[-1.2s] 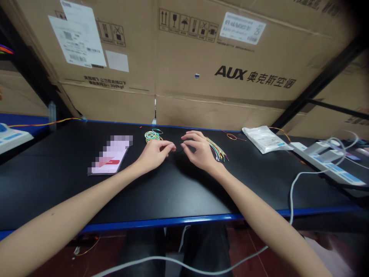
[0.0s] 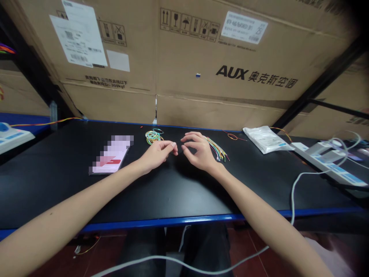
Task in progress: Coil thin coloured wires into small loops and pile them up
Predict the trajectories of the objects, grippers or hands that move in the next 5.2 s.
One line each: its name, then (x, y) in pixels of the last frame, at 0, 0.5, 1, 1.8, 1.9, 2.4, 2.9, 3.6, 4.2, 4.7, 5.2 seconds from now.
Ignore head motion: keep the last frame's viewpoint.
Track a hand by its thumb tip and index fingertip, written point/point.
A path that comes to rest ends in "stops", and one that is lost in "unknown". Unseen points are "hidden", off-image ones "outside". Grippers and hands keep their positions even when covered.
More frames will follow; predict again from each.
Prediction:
left hand: (178, 145)/(177, 155) (180, 147)/(179, 155) (177, 150)/(178, 156) (175, 149)/(177, 151) (175, 147)/(178, 151) (177, 148)/(178, 154) (177, 153)/(178, 157) (182, 152)/(182, 156) (180, 152)/(181, 153) (180, 151)/(182, 155) (181, 148)/(184, 153)

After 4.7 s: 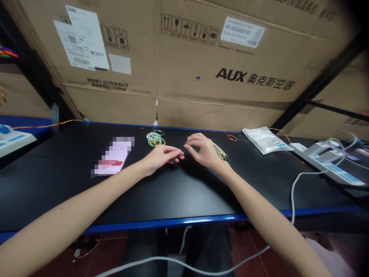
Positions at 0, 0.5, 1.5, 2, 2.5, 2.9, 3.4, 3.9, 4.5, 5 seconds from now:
thin black wire: (182, 149) (181, 148) (181, 149) (178, 151) (177, 156) (176, 156) (177, 154) (178, 148) (180, 147) (181, 149)
left hand: (181, 152)/(183, 156) (182, 149)/(185, 154) (180, 148)/(183, 153) (174, 150)/(176, 152) (176, 154)/(176, 154) (174, 152)/(176, 153) (176, 153)/(179, 157) (175, 152)/(177, 154) (180, 149)/(182, 154) (182, 150)/(183, 153)
right hand: (185, 147)/(184, 150) (186, 145)/(184, 149) (184, 146)/(182, 151) (181, 149)/(181, 153) (182, 151)/(179, 151) (180, 152)/(177, 144) (181, 151)/(177, 145) (181, 149)/(177, 147) (185, 145)/(180, 148) (182, 147)/(180, 155)

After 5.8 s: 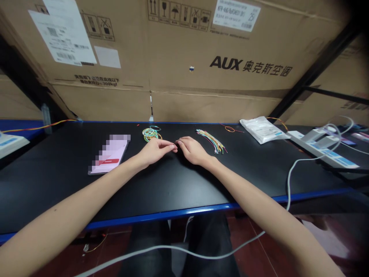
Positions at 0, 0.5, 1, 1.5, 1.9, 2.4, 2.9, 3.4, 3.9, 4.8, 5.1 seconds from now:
left hand: (175, 148)/(178, 150) (176, 147)/(180, 149) (177, 151)/(179, 152) (173, 146)/(175, 147) (177, 150)/(179, 155) (175, 147)/(178, 150) (180, 153)/(181, 158) (173, 144)/(174, 145) (180, 151)/(181, 156) stops

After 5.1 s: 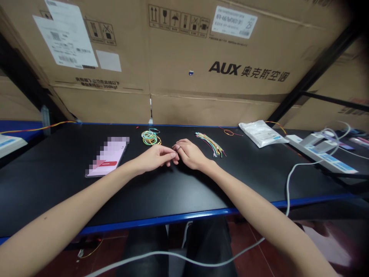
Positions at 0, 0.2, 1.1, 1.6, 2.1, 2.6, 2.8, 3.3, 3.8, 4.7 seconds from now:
left hand: (178, 155)/(178, 162) (171, 149)/(174, 153) (174, 153)/(177, 157) (169, 148)/(173, 150) (173, 151)/(176, 156) (172, 150)/(175, 153) (176, 153)/(178, 157) (170, 148)/(172, 151) (172, 150)/(173, 152) (174, 149)/(174, 154)
right hand: (177, 148)/(175, 157) (177, 147)/(175, 154) (178, 146)/(176, 155) (175, 148)/(174, 156) (176, 147)/(175, 156) (176, 148)/(175, 156) (176, 148)/(176, 157) (175, 149)/(175, 157) (176, 148)/(176, 156) (176, 144)/(171, 144)

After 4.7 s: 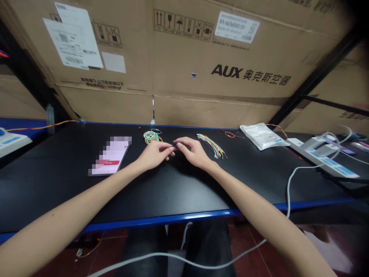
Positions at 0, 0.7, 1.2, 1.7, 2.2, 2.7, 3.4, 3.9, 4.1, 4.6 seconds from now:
thin black wire: (175, 145) (190, 140) (191, 141) (193, 142) (193, 144) (193, 139) (172, 155) (179, 147) (176, 143) (177, 145)
left hand: (176, 149)/(175, 155) (179, 164)/(181, 155) (179, 167)/(180, 154) (179, 167)/(180, 154) (179, 167)/(180, 154) (168, 137)/(178, 144) (163, 137)/(178, 145) (176, 149)/(180, 147) (176, 150)/(179, 149) (178, 150)/(181, 156)
right hand: (178, 145)/(173, 144) (194, 132)/(185, 132) (193, 134)/(185, 131) (196, 131)/(187, 131) (194, 134)/(188, 133) (191, 132)/(187, 129) (177, 151)/(173, 149) (181, 145)/(180, 146) (181, 144)/(180, 145) (181, 141)/(178, 142)

